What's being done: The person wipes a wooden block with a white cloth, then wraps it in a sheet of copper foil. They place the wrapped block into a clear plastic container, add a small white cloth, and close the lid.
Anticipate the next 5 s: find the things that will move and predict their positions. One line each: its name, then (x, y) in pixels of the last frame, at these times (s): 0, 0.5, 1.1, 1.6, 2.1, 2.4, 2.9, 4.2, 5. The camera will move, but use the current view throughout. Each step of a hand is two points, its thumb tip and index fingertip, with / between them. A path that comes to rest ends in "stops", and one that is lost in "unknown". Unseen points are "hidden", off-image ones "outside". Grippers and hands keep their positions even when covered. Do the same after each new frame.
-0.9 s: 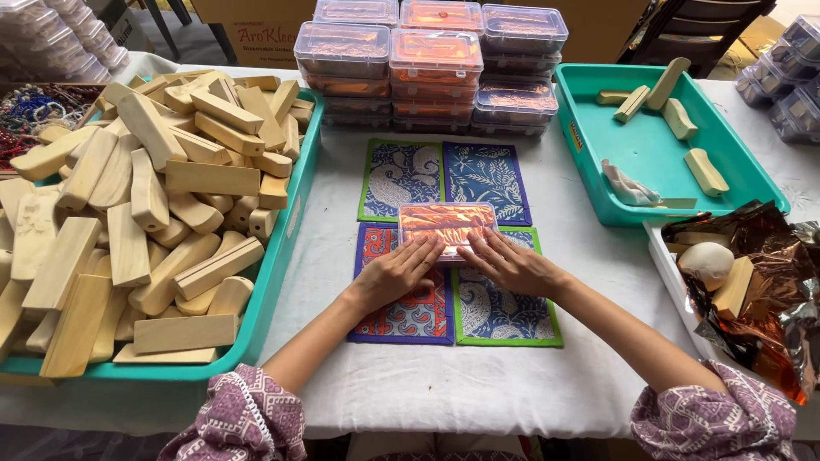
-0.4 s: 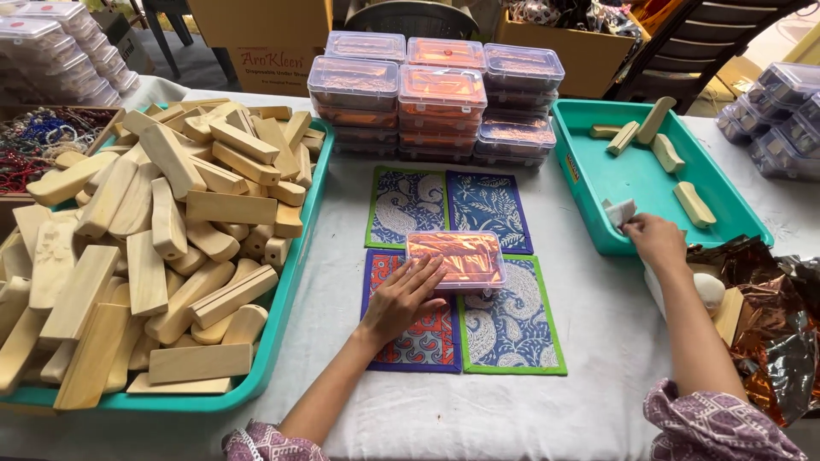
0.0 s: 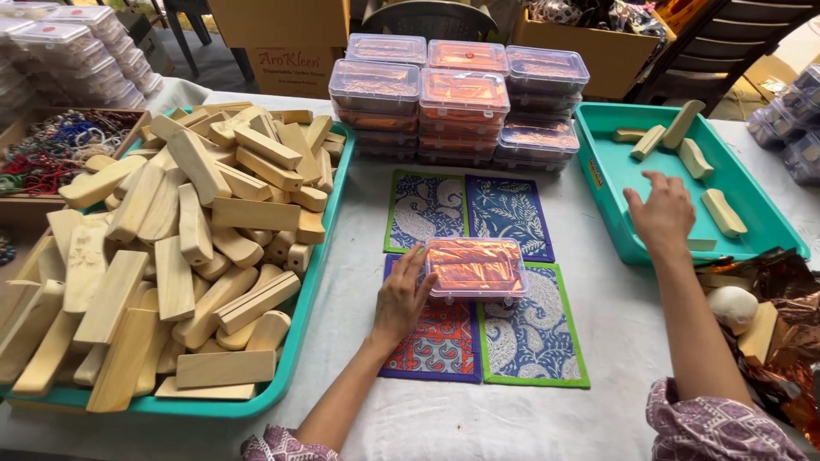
white cloth: (581, 228) (496, 226) (508, 255) (594, 274) stops
left hand: (436, 278)/(426, 249) (436, 283)/(427, 256) (432, 280)/(417, 250) (429, 274)/(418, 269) (448, 279)/(420, 257) (445, 278)/(420, 262) (442, 276)/(419, 257) (454, 287)/(452, 271) (456, 286)/(449, 261)
right hand: (621, 196)/(634, 187) (531, 243)/(521, 231) (512, 292)/(509, 283) (540, 277)/(538, 272) (522, 277)/(521, 264) (531, 273)/(527, 262) (522, 273)/(522, 260) (512, 286)/(514, 262) (511, 287)/(516, 260)

